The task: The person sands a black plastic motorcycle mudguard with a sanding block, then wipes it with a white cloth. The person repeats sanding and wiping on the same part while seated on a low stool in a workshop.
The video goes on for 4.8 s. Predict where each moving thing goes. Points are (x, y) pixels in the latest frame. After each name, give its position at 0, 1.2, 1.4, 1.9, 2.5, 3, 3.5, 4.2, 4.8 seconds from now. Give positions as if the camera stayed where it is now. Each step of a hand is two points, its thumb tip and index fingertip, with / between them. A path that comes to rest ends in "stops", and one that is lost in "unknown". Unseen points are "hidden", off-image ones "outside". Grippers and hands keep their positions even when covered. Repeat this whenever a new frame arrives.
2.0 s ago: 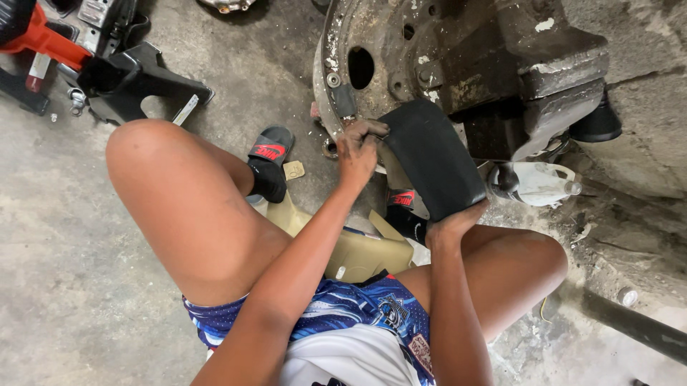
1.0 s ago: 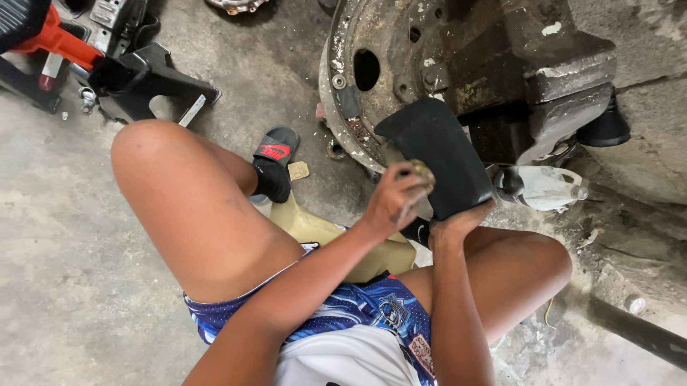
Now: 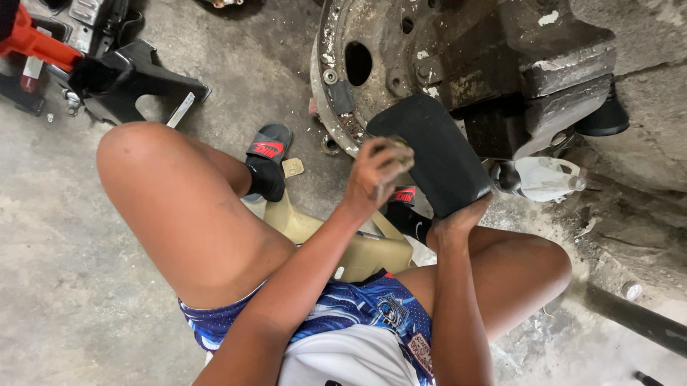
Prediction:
yellowish sanding block: (400, 149) (357, 130) (364, 127) (401, 141) (437, 173) (371, 122) (367, 117) (448, 167) (434, 152)
left hand: (394, 175)/(410, 164) (353, 131)/(364, 125) (360, 129)/(372, 125) (395, 160)/(408, 155) (426, 192)/(445, 187) (365, 129)/(379, 116) (367, 121)/(376, 106) (430, 191)/(452, 175) (426, 167)/(446, 165)
right hand: (492, 188)/(472, 162) (490, 196)/(467, 170) (489, 195)/(470, 171) (490, 196)/(472, 169) (493, 191)/(469, 163) (490, 191)/(471, 164) (486, 199)/(466, 175) (489, 193)/(468, 165) (491, 186)/(471, 159)

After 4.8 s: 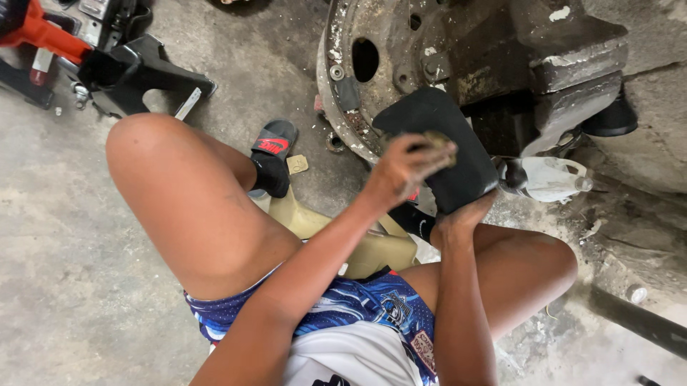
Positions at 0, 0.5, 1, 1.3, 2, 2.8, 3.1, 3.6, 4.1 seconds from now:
black plastic mudguard: (442, 148) (431, 153) (433, 156) (437, 157) (438, 162) (433, 152) (427, 150) (426, 146) (420, 140)
yellowish sanding block: (440, 147) (368, 117) (386, 101) (415, 99) (448, 124) (362, 118) (354, 122) (400, 145) (460, 176)
left hand: (432, 162)/(452, 159) (366, 119)/(378, 100) (381, 109)/(397, 92) (399, 112)/(424, 97) (436, 158)/(466, 150) (367, 114)/(366, 97) (360, 117)/(357, 97) (371, 115)/(375, 91) (435, 190)/(476, 184)
right hand: (497, 183)/(477, 156) (493, 191)/(473, 164) (493, 195)/(473, 172) (493, 195)/(473, 170) (492, 190)/(472, 166) (495, 185)/(477, 161) (492, 179)/(473, 154) (493, 173)/(470, 148) (498, 173)/(479, 152)

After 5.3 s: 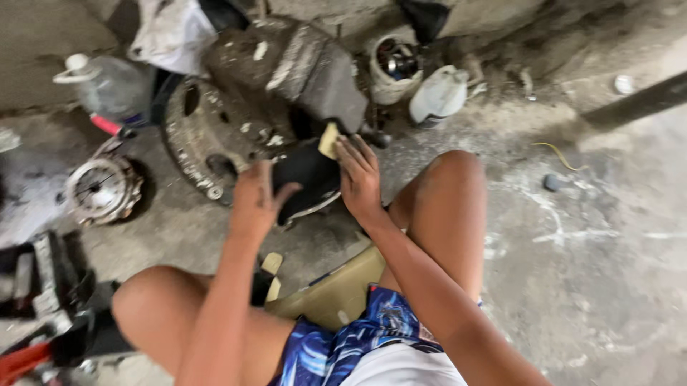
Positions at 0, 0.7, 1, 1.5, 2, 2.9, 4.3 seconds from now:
black plastic mudguard: (307, 175) (317, 183) (332, 173) (311, 192) (321, 175) (313, 173) (312, 176)
yellowish sanding block: (331, 140) (349, 141) (294, 174) (338, 152) (262, 201) (380, 162) (371, 164)
left hand: (297, 186)/(271, 172) (315, 208)/(280, 175) (305, 207)/(278, 176) (318, 215)/(269, 185) (287, 200)/(276, 177) (307, 203)/(260, 187) (307, 204)/(258, 185)
right hand: (346, 166)/(338, 145) (351, 163)/(344, 145) (311, 201)/(289, 189) (343, 173)/(337, 153) (285, 220)/(264, 211) (372, 159)/(374, 153) (363, 163)/(367, 155)

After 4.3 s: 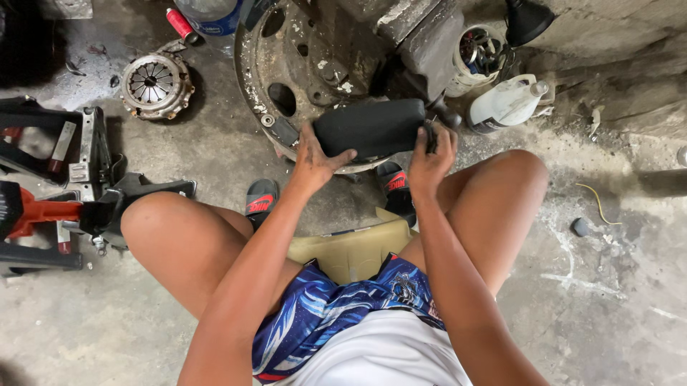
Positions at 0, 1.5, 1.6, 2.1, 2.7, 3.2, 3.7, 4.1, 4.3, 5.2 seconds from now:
black plastic mudguard: (368, 129) (367, 119) (368, 116) (367, 118) (366, 119) (366, 117) (370, 115) (368, 118) stops
yellowish sanding block: (432, 134) (396, 122) (365, 128) (408, 123) (412, 118) (381, 121) (368, 126) (415, 121) (420, 122) (392, 120)
left hand: (355, 153)/(313, 121) (346, 149)/(334, 91) stops
right hand: (423, 131)/(431, 124) (385, 134)/(391, 118) (362, 152)/(361, 133) (395, 133)/(400, 120) (401, 128)/(407, 115) (378, 138)/(379, 128) (360, 139)/(363, 123) (405, 129)/(410, 124) (408, 130)/(414, 117) (380, 130)/(385, 115)

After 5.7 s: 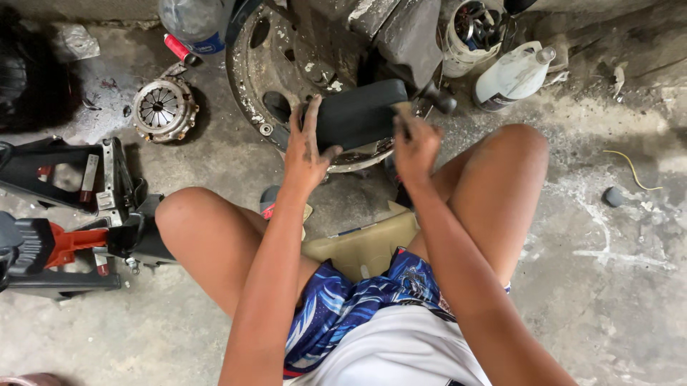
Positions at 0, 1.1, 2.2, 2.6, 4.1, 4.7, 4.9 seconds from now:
black plastic mudguard: (360, 115) (356, 116) (356, 115) (355, 118) (359, 123) (369, 101) (369, 101)
yellowish sanding block: (401, 109) (374, 114) (372, 115) (384, 106) (382, 81) (386, 63) (386, 62)
left hand: (341, 151)/(317, 95) (340, 154)/(318, 98) (338, 153)/(310, 101) (342, 152)/(304, 111) (350, 152)/(309, 116) outside outside
right hand: (395, 121)/(398, 112) (368, 133)/(363, 119) (373, 133)/(367, 113) (376, 119)/(377, 99) (382, 95)/(379, 85) (388, 86)/(389, 66) (388, 85)/(389, 67)

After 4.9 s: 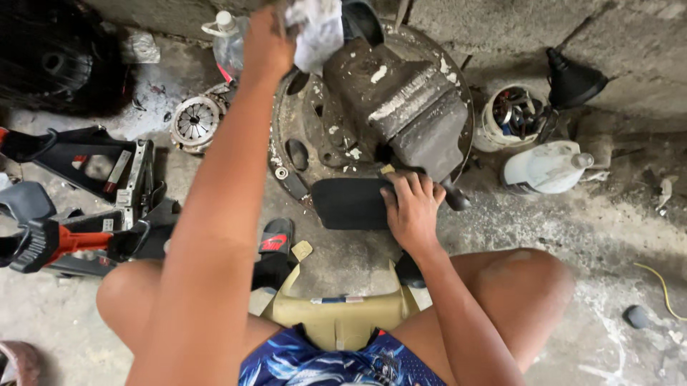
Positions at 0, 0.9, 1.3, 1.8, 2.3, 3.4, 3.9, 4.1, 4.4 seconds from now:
white cloth: (316, 30) (267, 211) (341, 204) (304, 204) (298, 221) (276, 221) (325, 240) (309, 212) (310, 230)
left hand: (307, 15)/outside (279, 216)/(279, 200) (352, 232)/(358, 217) (310, 218)/(299, 202) (302, 227)/(308, 217) (274, 213)/(273, 205) (315, 237)/(317, 217) (314, 231)/(305, 220) (315, 229)/(307, 211)
right hand: (385, 192)/(390, 175) (389, 188)/(394, 175) (392, 191)/(393, 175) (389, 188)/(393, 176) (391, 187)/(396, 173) (391, 185)/(396, 173) (399, 183)/(406, 171) (395, 188)/(401, 175) (393, 188)/(400, 174)

